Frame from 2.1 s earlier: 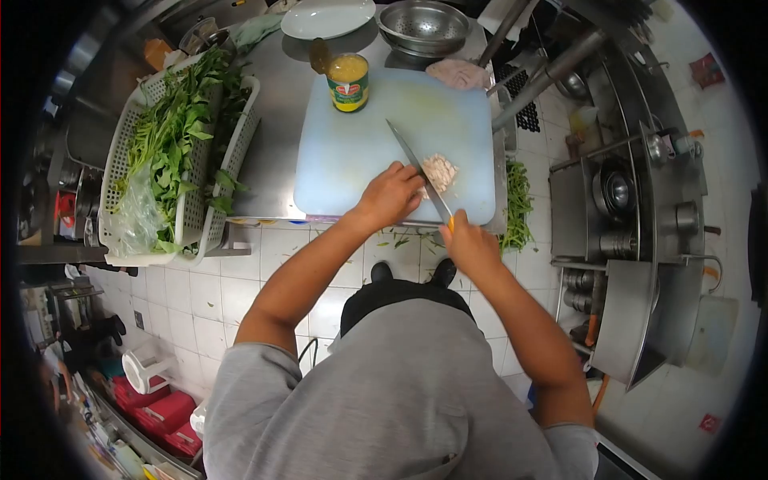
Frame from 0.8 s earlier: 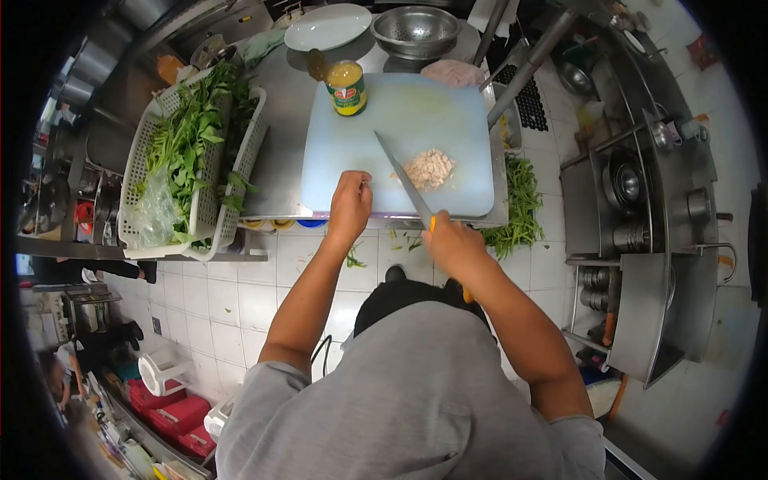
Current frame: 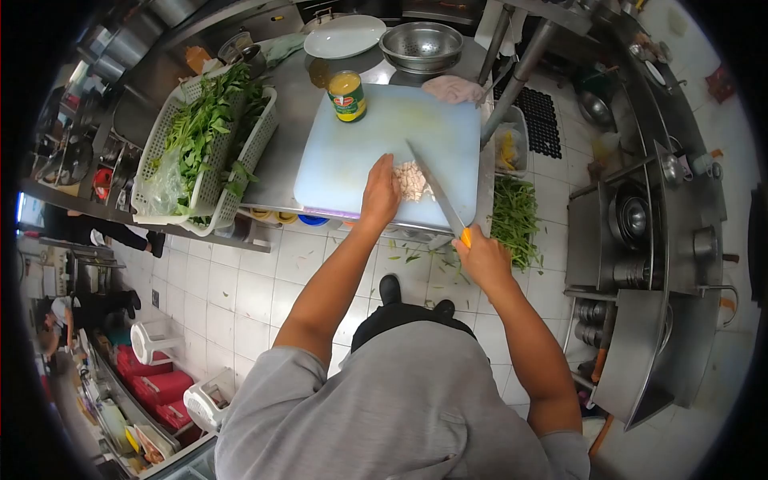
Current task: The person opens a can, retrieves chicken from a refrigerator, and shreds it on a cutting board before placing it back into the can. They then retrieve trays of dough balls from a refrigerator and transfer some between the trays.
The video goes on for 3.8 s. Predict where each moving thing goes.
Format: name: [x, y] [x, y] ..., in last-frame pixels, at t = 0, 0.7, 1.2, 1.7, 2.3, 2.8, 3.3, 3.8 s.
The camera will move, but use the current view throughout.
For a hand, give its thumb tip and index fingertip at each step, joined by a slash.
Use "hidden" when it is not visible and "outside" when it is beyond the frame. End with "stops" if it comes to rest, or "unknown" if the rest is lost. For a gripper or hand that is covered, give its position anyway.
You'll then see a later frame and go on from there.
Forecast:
knife with orange handle: [448, 209] [402, 220] [422, 175] [381, 89] stops
pile of chopped chicken: [412, 181] [357, 180] [321, 181] [299, 143] [286, 132] [289, 101] [317, 104] [312, 112]
open green tin can: [348, 97] [348, 97] [348, 97] [348, 97] [340, 100] [313, 111] stops
left hand: [391, 175]/[389, 153] [374, 159]/[370, 146] [305, 173]/[304, 156] [278, 135]/[285, 120] [265, 122]/[270, 110] [266, 92]/[278, 85] [292, 80]/[297, 83] [283, 93]/[268, 85]
right hand: [459, 240]/[474, 232] [404, 240]/[416, 238] [454, 204]/[464, 191] [383, 131]/[397, 105] [338, 126]/[353, 99] [336, 150]/[341, 125] [349, 151]/[348, 136] [308, 133]/[317, 100]

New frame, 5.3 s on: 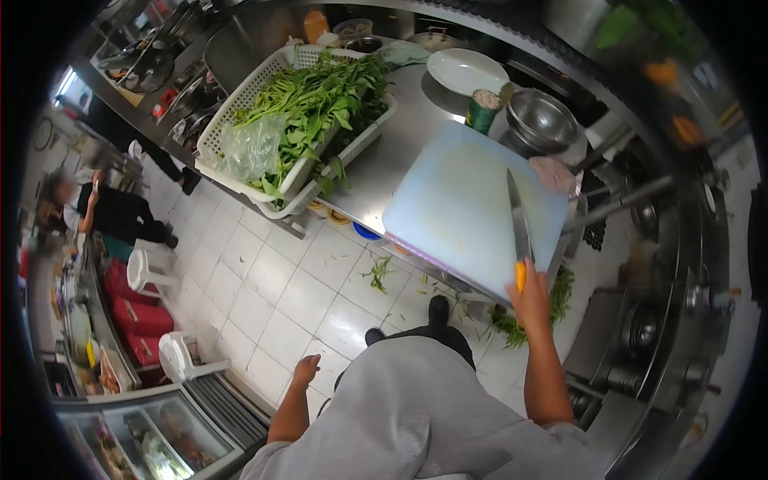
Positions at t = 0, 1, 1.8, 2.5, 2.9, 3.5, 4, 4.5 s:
knife with orange handle: [521, 238] [421, 347] [496, 423] [597, 388] [547, 378] [578, 376] [574, 378] [492, 394]
pink cloth: [553, 175] [553, 175] [553, 175] [553, 175] [554, 173] [571, 266] [491, 351] [388, 336]
left hand: [318, 352]/[317, 355] [288, 352]/[288, 352] [292, 356]/[292, 353] [519, 249]/[515, 237] [557, 185]/[563, 171] [575, 267]/[583, 252] [488, 349]/[495, 340] [407, 343]/[408, 324]
right hand: [515, 276]/[529, 251] [455, 299]/[457, 285] [498, 396]/[505, 379] [549, 391]/[548, 380] [512, 394]/[511, 395] [538, 393]/[536, 395] [535, 392]/[533, 394] [491, 382]/[493, 380]

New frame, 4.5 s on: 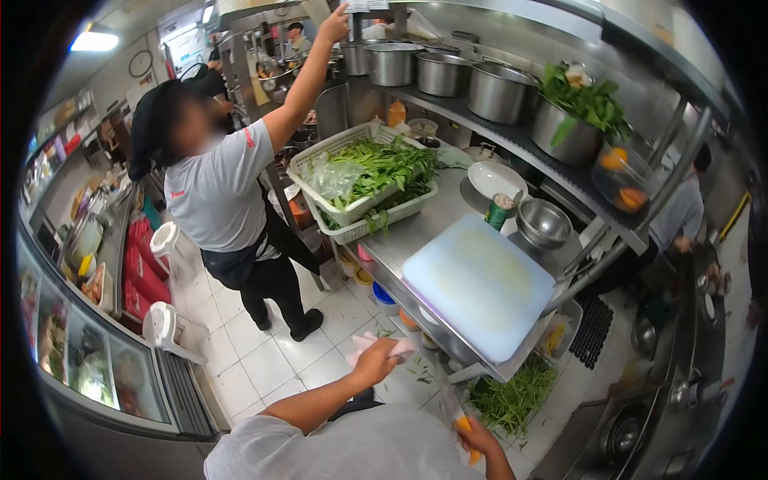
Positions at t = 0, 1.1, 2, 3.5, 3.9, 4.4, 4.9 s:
knife with orange handle: [455, 410] [399, 332] [519, 298] [520, 309] stops
pink cloth: [379, 349] [361, 318] [464, 246] [415, 229] stops
left hand: [393, 357]/[399, 341] [358, 333]/[364, 314] [453, 269]/[464, 248] [403, 309]/[407, 300] [381, 302]/[385, 298] [380, 282]/[385, 276] unknown
right hand: [456, 426]/[458, 426] [408, 350]/[398, 335] [521, 330]/[528, 314] [470, 334]/[476, 325] [484, 262]/[484, 254] outside [440, 20]/[446, 13]

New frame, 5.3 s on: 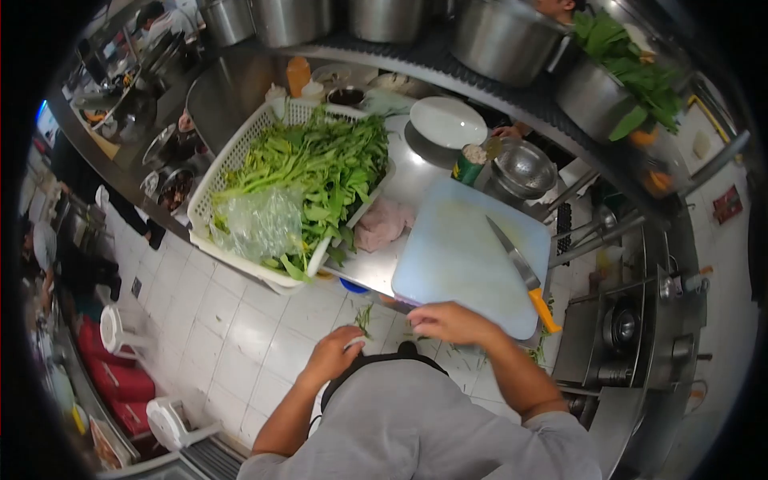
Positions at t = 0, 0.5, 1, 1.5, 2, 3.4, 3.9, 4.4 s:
white bowl: hidden hidden [462, 302] [463, 319] [464, 337] [496, 280] stops
left hand: [361, 341]/[360, 330] [350, 382]/[346, 373] [334, 387]/[333, 381] [402, 302]/[400, 298] [410, 290]/[408, 282] unknown
right hand: [420, 326]/[415, 314] [417, 352]/[416, 350] [466, 317]/[469, 308] [470, 309]/[478, 303] [463, 352]/[465, 348] unknown

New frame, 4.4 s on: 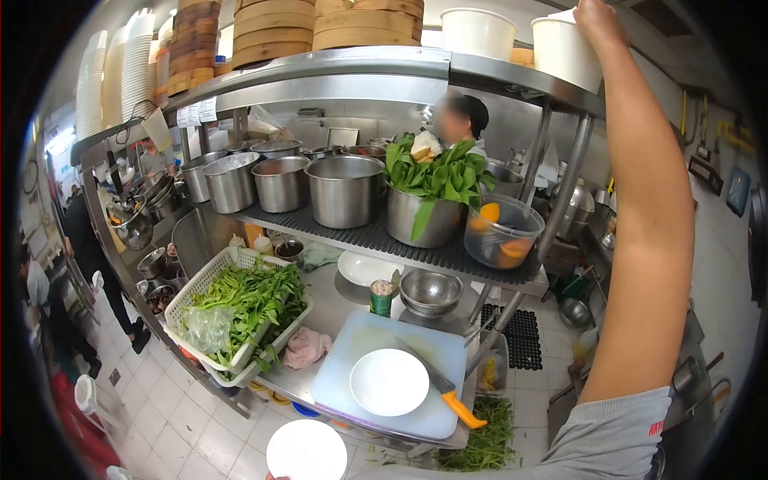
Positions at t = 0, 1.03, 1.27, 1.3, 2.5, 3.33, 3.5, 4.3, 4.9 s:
white bowl: [389, 383] [389, 383] [390, 382] [390, 382] [327, 326] [342, 318] [344, 318] [352, 328] [353, 330]
small round white plate: [306, 452] [324, 361] [336, 328] [338, 326] [363, 340] [368, 336] [371, 345] stops
white paper napkin: [564, 16] [329, 360] [333, 326] [336, 324] [362, 345] [365, 343] [367, 345] hidden hidden
left hand: outside/[283, 474] [309, 378]/[309, 367] [318, 343]/[316, 332] [320, 340]/[318, 331] [322, 347]/[323, 344] [340, 341]/[345, 337] [341, 341]/[345, 336] [333, 341]/[337, 340] [319, 350]/[324, 358]
right hand: [585, 12]/[587, 10] [394, 353]/[400, 342] [421, 382]/[424, 386] [421, 383]/[422, 389] [369, 346]/[369, 346] [370, 355]/[372, 354] [380, 356]/[383, 356] [409, 397]/[409, 401] [396, 372]/[397, 368]

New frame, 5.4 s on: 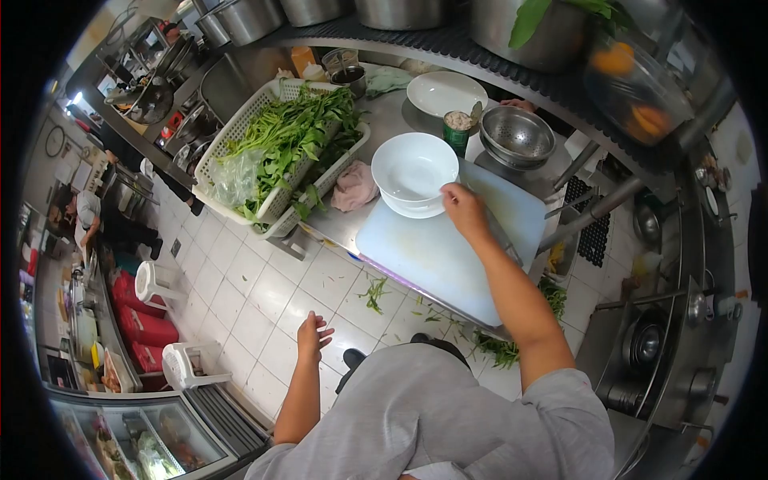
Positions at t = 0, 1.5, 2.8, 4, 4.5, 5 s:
left hand: [312, 308]/[322, 314] [391, 307]/[388, 309] unknown
right hand: [448, 192]/[448, 186] [500, 347]/[519, 322] outside outside unknown

